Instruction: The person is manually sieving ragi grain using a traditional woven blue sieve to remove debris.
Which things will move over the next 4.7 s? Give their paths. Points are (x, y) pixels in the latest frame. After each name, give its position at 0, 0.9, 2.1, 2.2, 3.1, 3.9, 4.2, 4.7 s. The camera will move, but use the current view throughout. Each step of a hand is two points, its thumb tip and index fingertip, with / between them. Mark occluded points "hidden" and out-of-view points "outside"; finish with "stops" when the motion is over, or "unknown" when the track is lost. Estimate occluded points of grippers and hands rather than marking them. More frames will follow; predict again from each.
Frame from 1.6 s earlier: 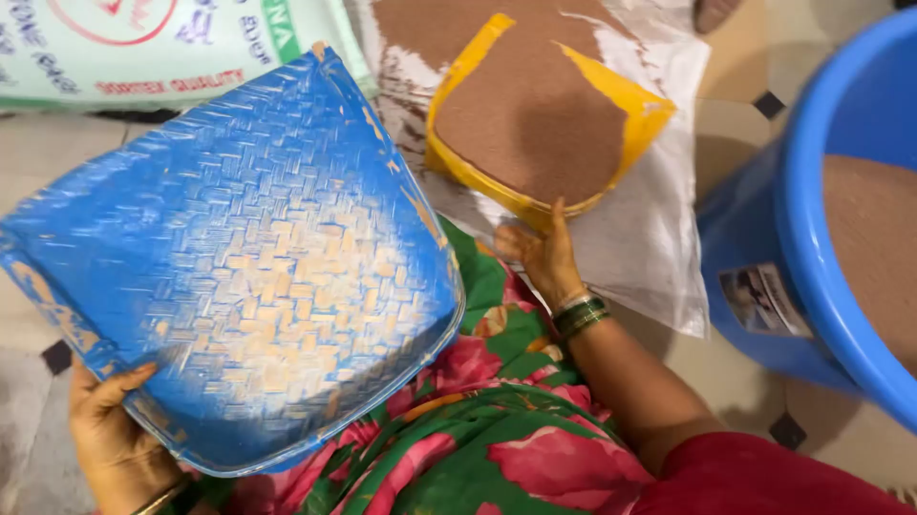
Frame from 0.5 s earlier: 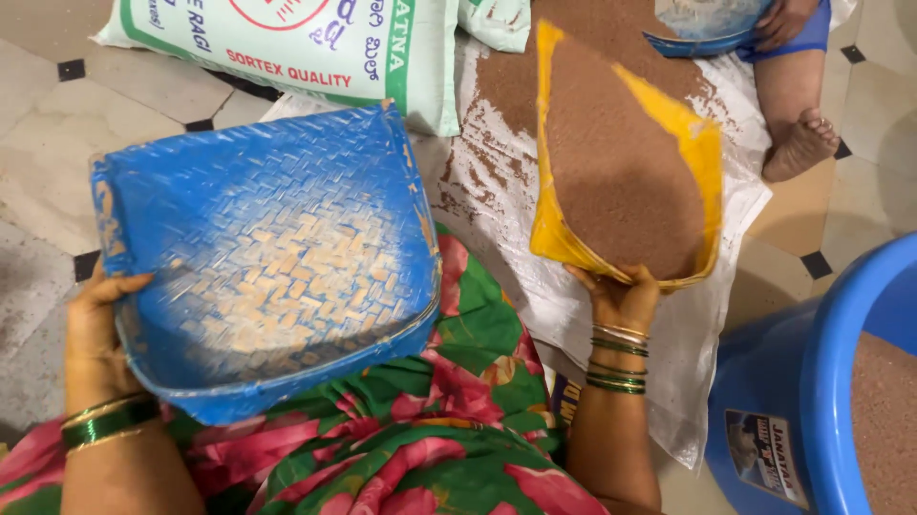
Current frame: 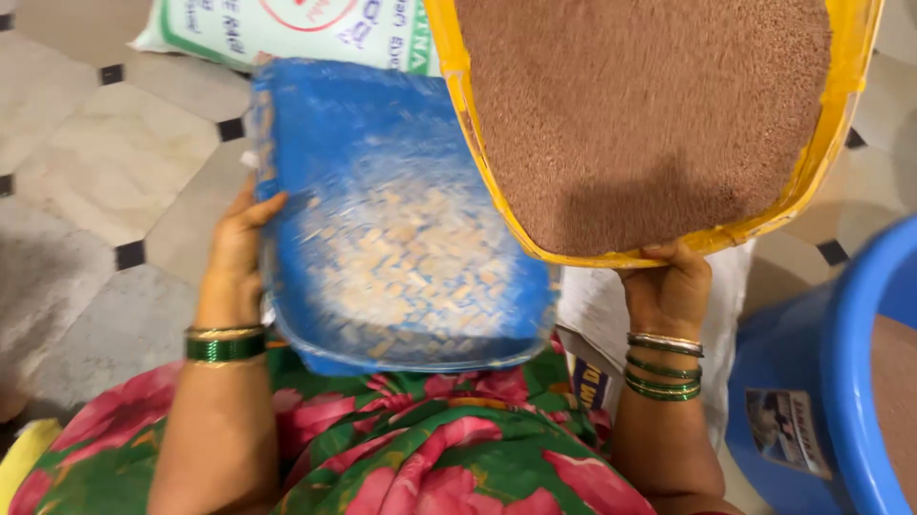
blue woven sieve: (404, 217) (401, 261) (408, 215) (402, 206) (386, 191) (386, 223) (364, 210) (178, 130)
yellow winnowing tray: (652, 93) (580, 123) (525, 61) (526, 47) (648, 105) (547, 224) stops
left hand: (284, 200)/(280, 160) (301, 181)/(308, 147) (235, 213)/(238, 178) (228, 211)/(234, 176) (244, 231)/(231, 201) (314, 315)/(274, 263) (161, 317)/(232, 272) (55, 274)/(54, 271)
right hand: (649, 245)/(660, 202) (615, 263)/(643, 214) (598, 181)/(637, 121) (612, 166)/(631, 166) (721, 191)/(716, 171) (597, 186)/(575, 197) (490, 160)/(472, 165) (325, 99)/(339, 140)

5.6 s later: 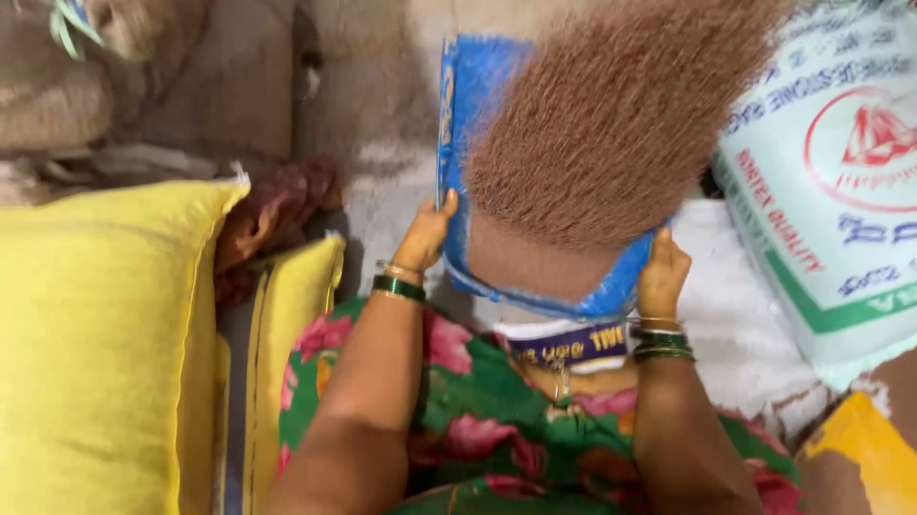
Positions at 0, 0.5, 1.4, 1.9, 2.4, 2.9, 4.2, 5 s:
blue woven sieve: (566, 175) (606, 179) (574, 216) (572, 220) (563, 241) (571, 212) (585, 218) (663, 183)
left hand: (451, 188)/(462, 188) (443, 222)/(451, 211) (460, 216)/(462, 227) (469, 216)/(471, 221) (463, 231)/(478, 239) (462, 230)/(454, 231) (479, 234)/(474, 230) (484, 248)/(486, 235)
right hand: (671, 229)/(658, 263) (749, 274)/(714, 307) (686, 267)/(669, 302) (683, 262)/(661, 291) (671, 273)/(655, 295) (684, 265)/(668, 294) (699, 269)/(682, 300) (803, 291)/(764, 323)

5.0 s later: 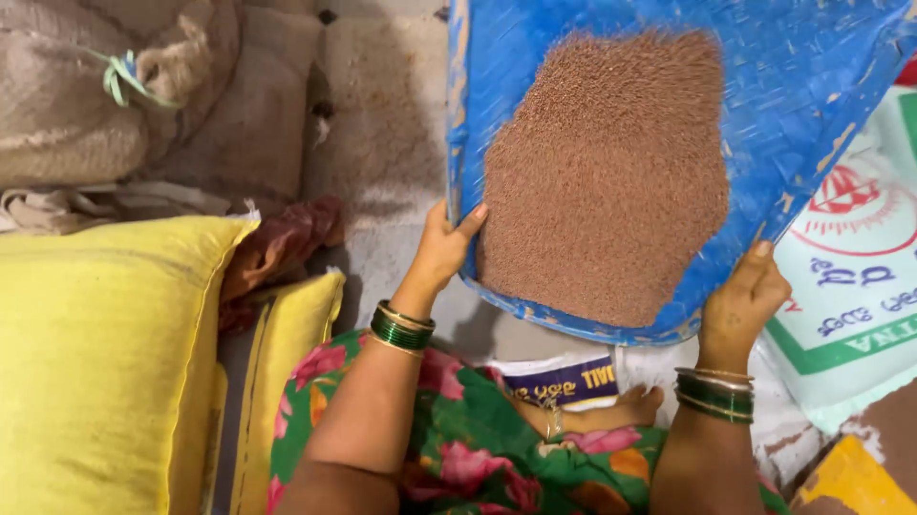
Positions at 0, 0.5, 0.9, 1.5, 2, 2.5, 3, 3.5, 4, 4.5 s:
blue woven sieve: (645, 150) (610, 183) (580, 215) (580, 203) (572, 221) (585, 209) (584, 198) (583, 183) (642, 161) (622, 178)
left hand: (487, 212)/(488, 202) (496, 226)/(496, 223) (472, 198)/(489, 214) (486, 224)/(483, 224) (485, 234)/(485, 231) (484, 227)/(482, 222) (472, 233)/(470, 223) (477, 220)/(480, 204) (476, 216)/(475, 200) (483, 231)/(481, 219)
right hand: (766, 243)/(734, 275) (696, 249)/(676, 278) (687, 244)/(678, 275) (688, 251)/(671, 276) (675, 251)/(662, 281) (692, 251)/(682, 282) (698, 260)/(684, 286) (690, 252)/(666, 275) (756, 254)/(724, 287) (739, 260)/(720, 298)

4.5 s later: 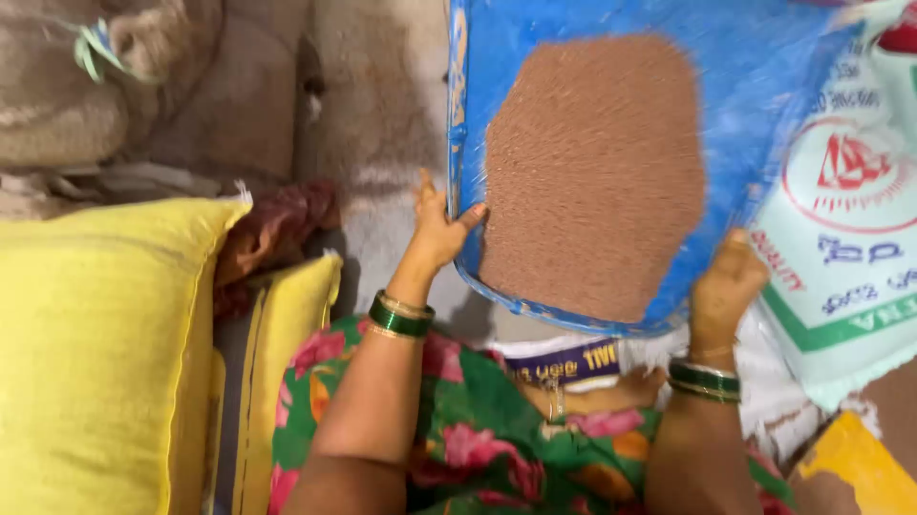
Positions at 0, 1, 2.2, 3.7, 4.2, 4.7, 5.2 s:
blue woven sieve: (623, 150) (567, 205) (572, 218) (598, 283) stops
left hand: (481, 207)/(479, 195) (479, 226)/(478, 217) (479, 243)/(477, 231) (507, 251)/(510, 238) (512, 249)/(512, 241) (511, 247)/(499, 208) (509, 243)/(494, 194)
right hand: (739, 233)/(719, 271) (670, 232)/(660, 265) (677, 247)/(669, 280) (618, 250)/(610, 222) (531, 348)/(508, 310) (629, 423)/(612, 412) (663, 296)/(636, 273)

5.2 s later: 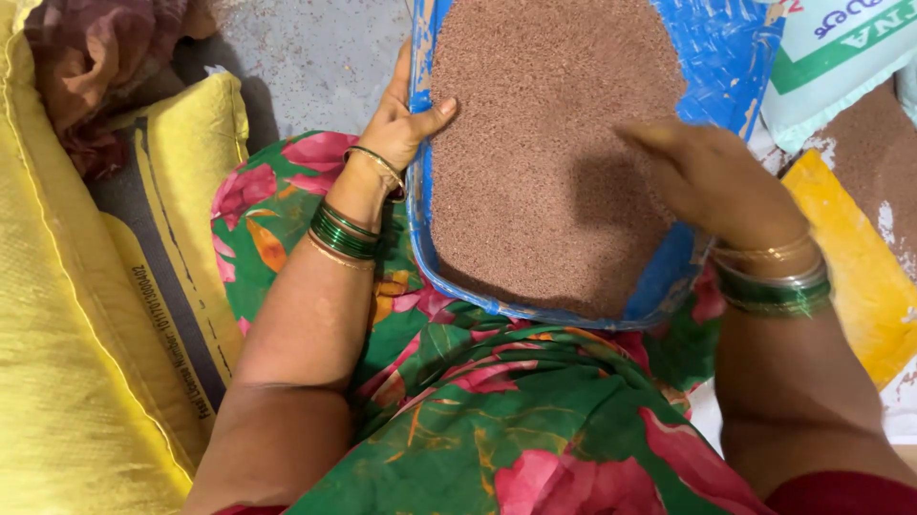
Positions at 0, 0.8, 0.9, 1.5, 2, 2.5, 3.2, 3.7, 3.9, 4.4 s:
left hand: (456, 106)/(423, 29) (453, 103)/(424, 26) (456, 99)/(427, 21) (460, 111)/(435, 38) (465, 118)/(441, 47) (467, 121)/(440, 50) (468, 116)/(437, 44) stops
right hand: (663, 162)/(628, 132) (692, 78)/(682, 70) (678, 92)/(665, 63) (561, 57)/(568, 45) (573, 54)/(577, 44) (655, 12)/(623, 28) (523, 99)/(521, 82) (581, 38)/(559, 62) (584, 31)/(557, 59) unknown

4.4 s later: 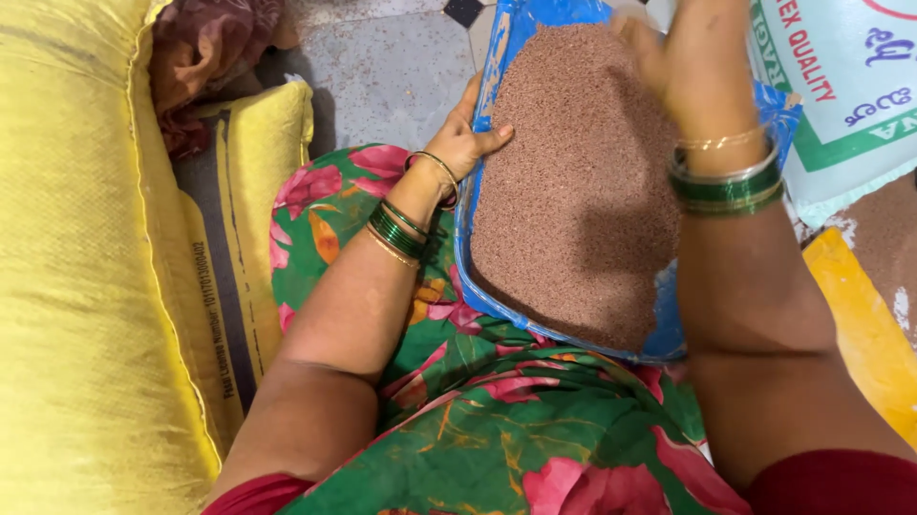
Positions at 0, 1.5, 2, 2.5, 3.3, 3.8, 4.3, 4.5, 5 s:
left hand: (515, 133)/(495, 66) (517, 110)/(501, 41) (518, 103)/(503, 38) (522, 99)/(509, 32) stops

